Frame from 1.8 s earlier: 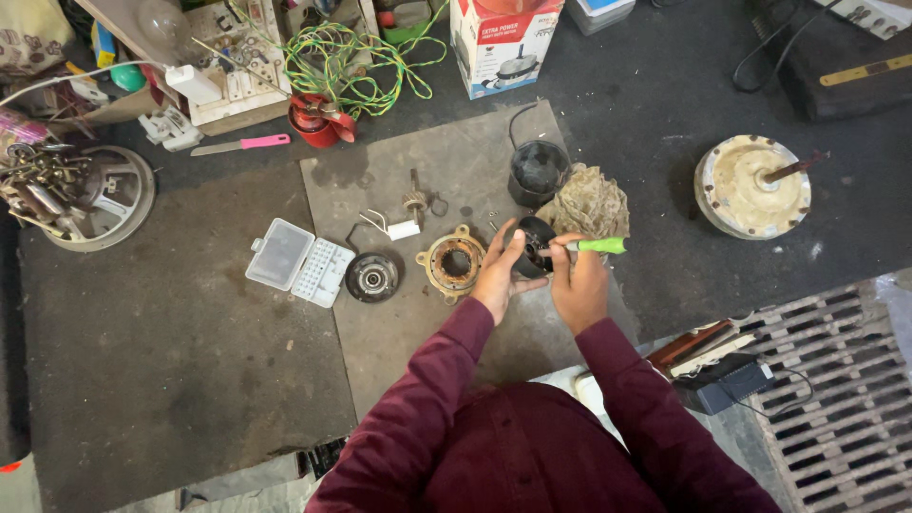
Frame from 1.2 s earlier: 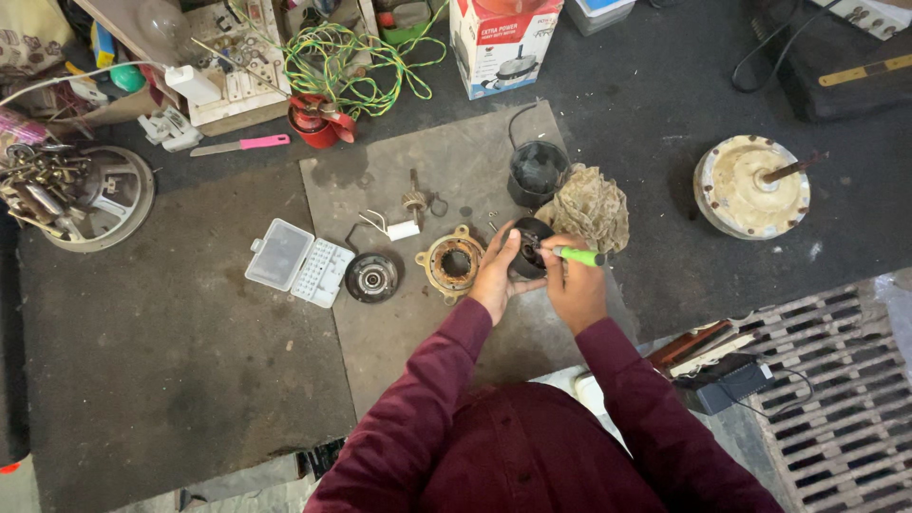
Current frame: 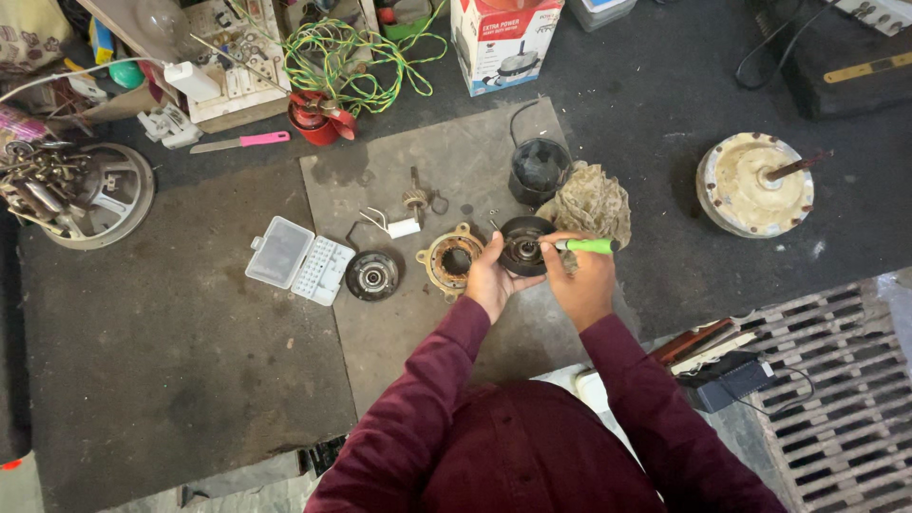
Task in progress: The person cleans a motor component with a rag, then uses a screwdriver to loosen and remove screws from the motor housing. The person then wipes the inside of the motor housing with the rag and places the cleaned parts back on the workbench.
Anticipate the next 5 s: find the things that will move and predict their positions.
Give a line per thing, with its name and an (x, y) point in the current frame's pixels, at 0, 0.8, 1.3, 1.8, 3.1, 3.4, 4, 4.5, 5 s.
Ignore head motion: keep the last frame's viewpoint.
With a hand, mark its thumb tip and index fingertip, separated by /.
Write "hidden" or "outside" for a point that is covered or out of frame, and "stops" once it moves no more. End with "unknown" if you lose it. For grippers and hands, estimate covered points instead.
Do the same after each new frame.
green-handled screwdriver: (576, 245) (575, 246) (581, 243) (596, 237) (590, 244) (591, 242) (578, 246) (576, 246) (573, 251)
left hand: (496, 231)/(526, 235) (497, 236)/(522, 234) (498, 238)/(515, 224) (508, 245)/(510, 220) (505, 241)/(511, 221) (506, 243)/(511, 222) (511, 248)/(514, 219) (508, 244)/(513, 221) (505, 244)/(515, 231)

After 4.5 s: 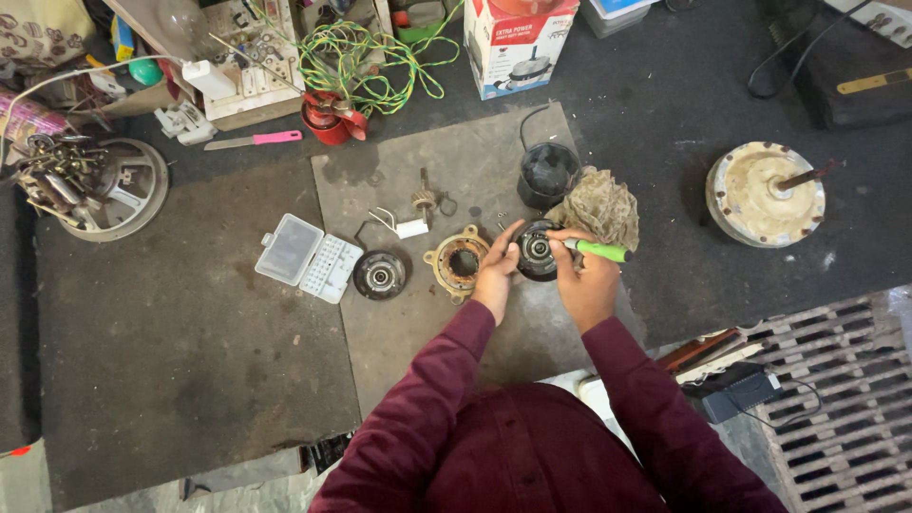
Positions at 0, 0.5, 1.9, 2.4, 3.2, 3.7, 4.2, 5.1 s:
black round motor end cap with bearing: (539, 249) (540, 252) (527, 246) (514, 232) (494, 245) (495, 248) (499, 250) (435, 292)
green-handled screwdriver: (586, 247) (582, 252) (580, 252) (575, 249) (595, 221) (520, 206) (533, 227) (518, 221)
left hand: (516, 244)/(522, 221) (514, 244)/(524, 231) (508, 234)/(509, 225) (504, 234)/(495, 216) (471, 250)/(464, 239) (469, 253)/(463, 241) (475, 252)/(465, 244) (410, 308)/(404, 297)
right hand: (553, 242)/(555, 235) (554, 242)/(556, 233) (557, 242)/(563, 236) (550, 244)/(549, 235) (566, 231)/(558, 231) (530, 227)/(532, 222) (548, 246)/(548, 235) (531, 246)/(535, 239)

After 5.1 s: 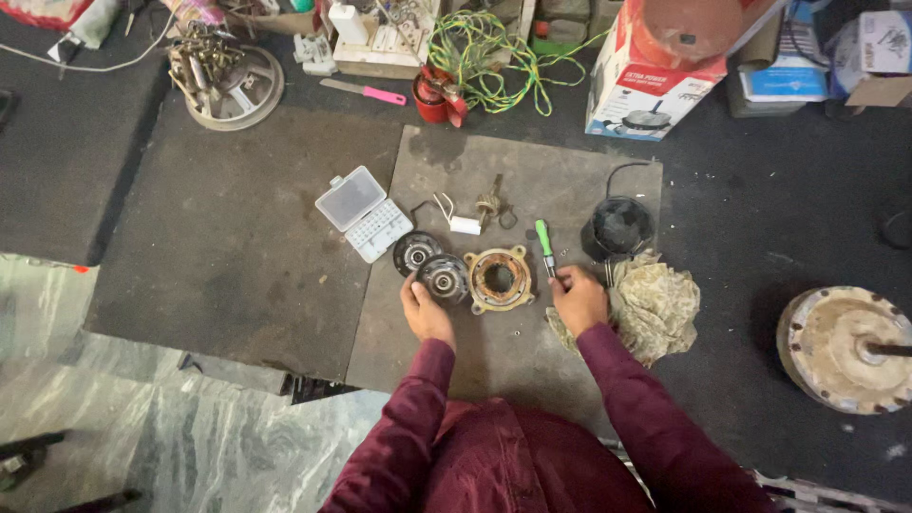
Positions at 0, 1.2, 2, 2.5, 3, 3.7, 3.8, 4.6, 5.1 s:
green-handled screwdriver: (547, 251) hidden (549, 221) stops
black cup-shaped motor housing: (617, 229) (557, 244) (550, 276) (551, 277) (533, 265) (531, 256) (531, 256) (550, 267) (548, 269)
dirty beige rag: (651, 305) (651, 305) (642, 285) (642, 284) (638, 301) (630, 288) (634, 288) (646, 301) (649, 296)
left hand: (415, 284)/(416, 273) (518, 235)/(557, 242) (531, 249)/(549, 252) (535, 245)/(549, 257) (506, 237)/(537, 238) (493, 234)/(535, 245) (495, 233)/(537, 247) (517, 239)/(552, 264) (516, 235)/(553, 267)
right hand: (551, 280)/(560, 275) (562, 281)/(568, 268) (566, 306)/(560, 294) (579, 299)/(576, 292) (612, 271)/(598, 259) (671, 265)/(669, 252) (693, 267)/(693, 253) (566, 251)/(592, 232) (581, 249)/(586, 230)

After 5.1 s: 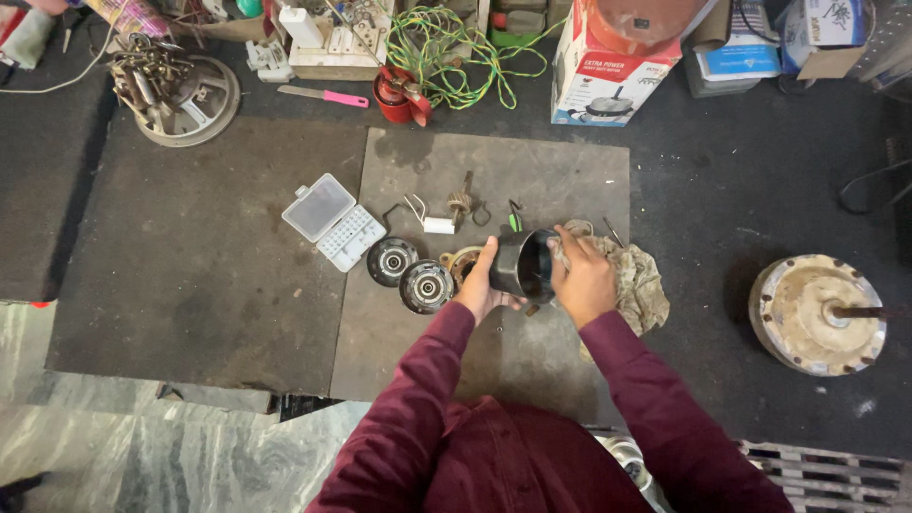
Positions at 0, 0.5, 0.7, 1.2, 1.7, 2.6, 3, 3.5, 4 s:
dirty beige rag: (626, 285) (625, 284) (625, 285) (625, 285) (622, 288) (623, 287) (623, 284) (600, 276) (627, 283)
right hand: (554, 246)/(557, 227) (552, 239)/(558, 225) (540, 253)/(558, 238) (556, 261)/(564, 234) (560, 266)/(554, 254) (558, 268)/(551, 265) (554, 270)/(550, 266) (611, 222)/(589, 205) (531, 247)/(527, 225)

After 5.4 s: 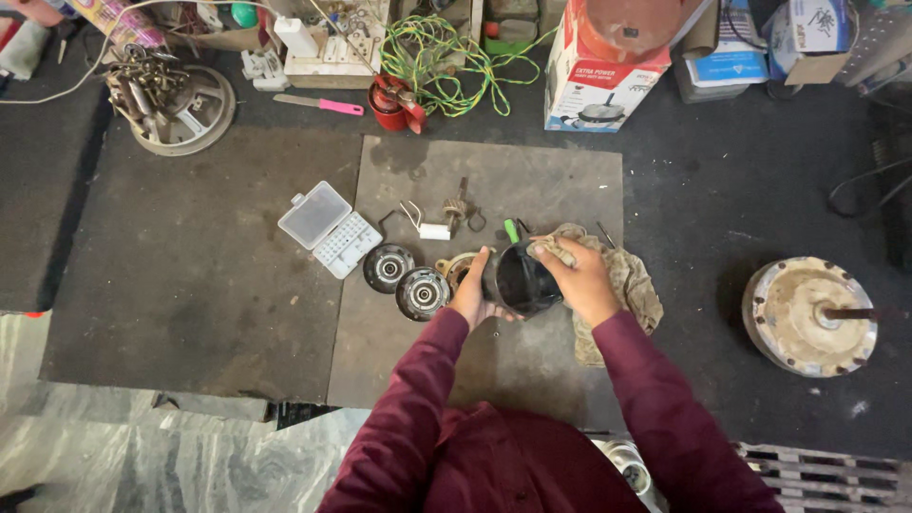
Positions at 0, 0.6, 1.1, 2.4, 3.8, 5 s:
right hand: (538, 250)/(533, 240) (547, 254)/(538, 246) (557, 259)/(547, 246) (588, 248)/(574, 234) (521, 269)/(518, 248) (531, 268)/(524, 260)

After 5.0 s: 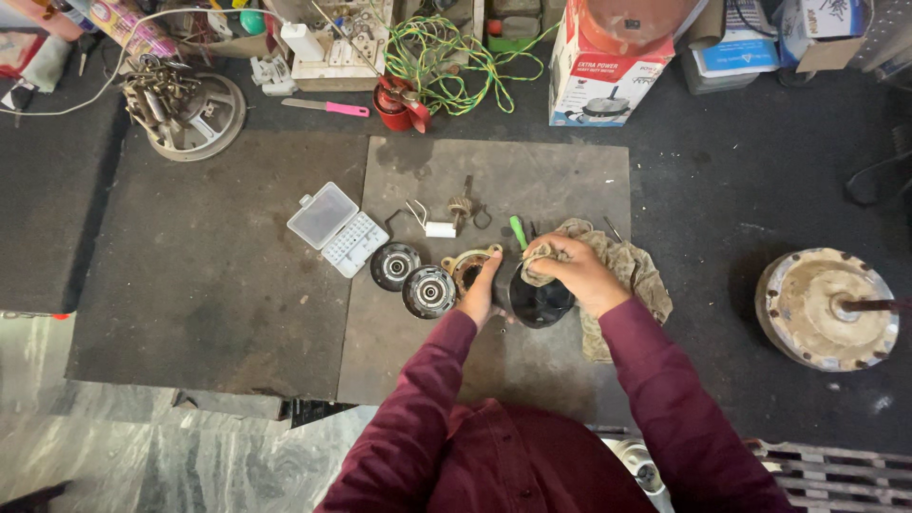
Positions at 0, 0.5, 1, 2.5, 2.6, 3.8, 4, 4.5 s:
black cup-shaped motor housing: (534, 289) (529, 285) (523, 275) (516, 255) (521, 260) (518, 263) (517, 265) (529, 270)
left hand: (495, 253)/(523, 273) (486, 252)/(513, 258) (481, 248)/(518, 263) (531, 285)/(486, 237) (535, 292)/(494, 243) (536, 296)/(499, 246) (537, 296)/(499, 246) (540, 308)/(508, 243)
right hand: (534, 265)/(526, 257) (556, 252)/(534, 242) (608, 227)/(604, 215) (566, 256)/(572, 246) (558, 254)/(562, 242) (529, 253)/(546, 239) (518, 266)/(538, 238) (562, 260)/(560, 256)

